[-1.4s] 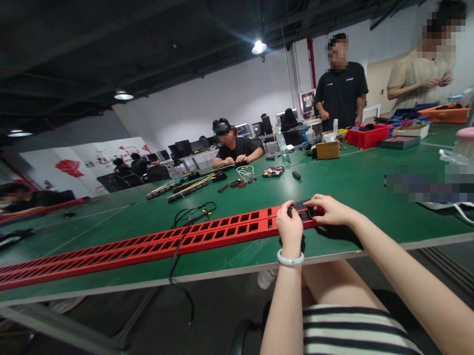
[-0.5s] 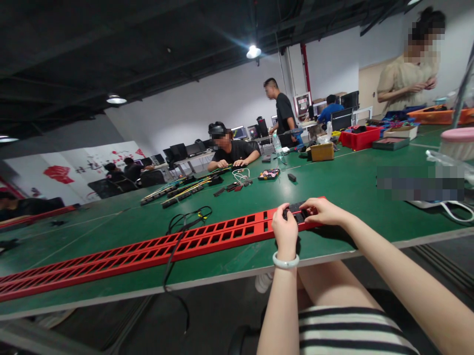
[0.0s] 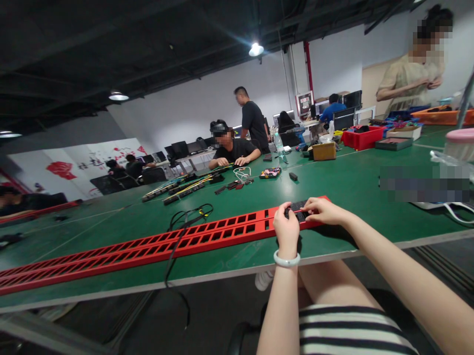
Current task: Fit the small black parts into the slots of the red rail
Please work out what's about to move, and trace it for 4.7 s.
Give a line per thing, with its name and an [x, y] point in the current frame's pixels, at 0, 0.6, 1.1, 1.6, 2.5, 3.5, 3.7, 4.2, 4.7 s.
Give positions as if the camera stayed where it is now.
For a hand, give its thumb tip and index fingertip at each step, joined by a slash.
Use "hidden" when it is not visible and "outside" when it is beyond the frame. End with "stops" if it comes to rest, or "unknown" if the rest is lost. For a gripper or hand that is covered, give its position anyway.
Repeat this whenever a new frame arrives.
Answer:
small black plastic block: [287, 212] [287, 213] [287, 213] [287, 213] [284, 212] [287, 208] [287, 208] [308, 202] [311, 206]
right hand: [308, 221]/[301, 213] [309, 221]/[303, 214] [309, 220]/[304, 218] [309, 221]/[304, 218] [309, 220]/[308, 221] [299, 225]/[290, 212] [299, 225]/[290, 209] [309, 210]/[302, 192] [313, 216]/[308, 206]

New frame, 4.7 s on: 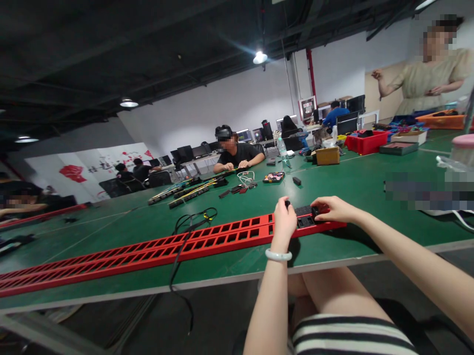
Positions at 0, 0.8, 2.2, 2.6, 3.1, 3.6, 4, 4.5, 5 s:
small black plastic block: [315, 210] [315, 216] [313, 217] stops

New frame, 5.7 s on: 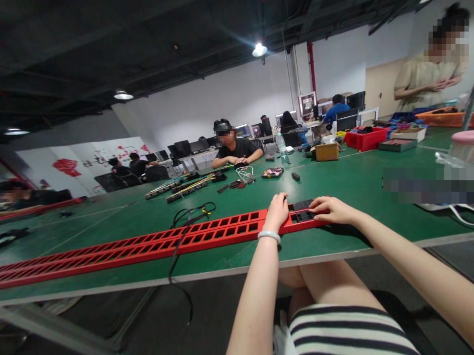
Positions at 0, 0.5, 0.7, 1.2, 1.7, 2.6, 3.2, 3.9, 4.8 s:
small black plastic block: hidden [290, 200] [296, 202] [298, 205] [300, 207] [301, 207] [318, 202] [322, 207] [320, 210]
left hand: [287, 200]/[289, 197] [295, 201]/[294, 190] [301, 206]/[298, 189] [308, 212]/[303, 190] [312, 214]/[306, 198] [313, 210]/[308, 201] [292, 201]/[293, 198] [294, 203]/[294, 201] [294, 203]/[295, 203]
right hand: [317, 219]/[310, 215] [314, 214]/[306, 201] [308, 216]/[301, 197] [306, 216]/[297, 201] [306, 218]/[296, 205] [309, 214]/[302, 207] [319, 212]/[316, 198] [324, 217]/[319, 205] [325, 217]/[317, 206]

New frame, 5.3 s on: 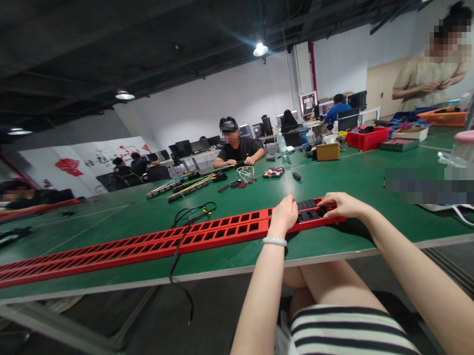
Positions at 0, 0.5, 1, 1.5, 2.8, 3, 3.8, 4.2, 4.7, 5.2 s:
small black plastic block: hidden hidden hidden hidden [303, 200] [310, 201] [320, 201] [318, 207] stops
left hand: [295, 203]/[296, 203] [295, 203]/[296, 203] [296, 203]/[296, 203] [296, 203]/[296, 203] [306, 206]/[305, 190] [311, 209]/[308, 190] [318, 219]/[317, 211] stops
right hand: [326, 217]/[318, 208] [328, 218]/[319, 209] [327, 216]/[319, 208] [327, 215]/[319, 209] [318, 211]/[310, 194] [315, 212]/[307, 197] [322, 209]/[318, 197] [322, 216]/[314, 203] [322, 217]/[314, 206] [322, 217]/[314, 208]

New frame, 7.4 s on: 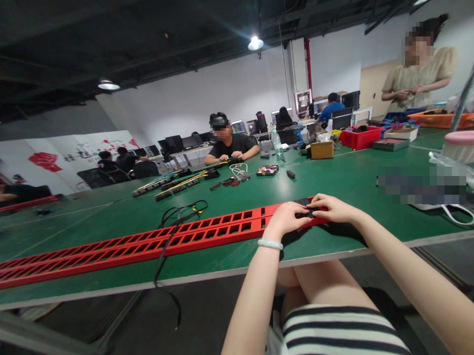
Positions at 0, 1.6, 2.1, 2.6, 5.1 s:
small black plastic block: [310, 211] [320, 210] stops

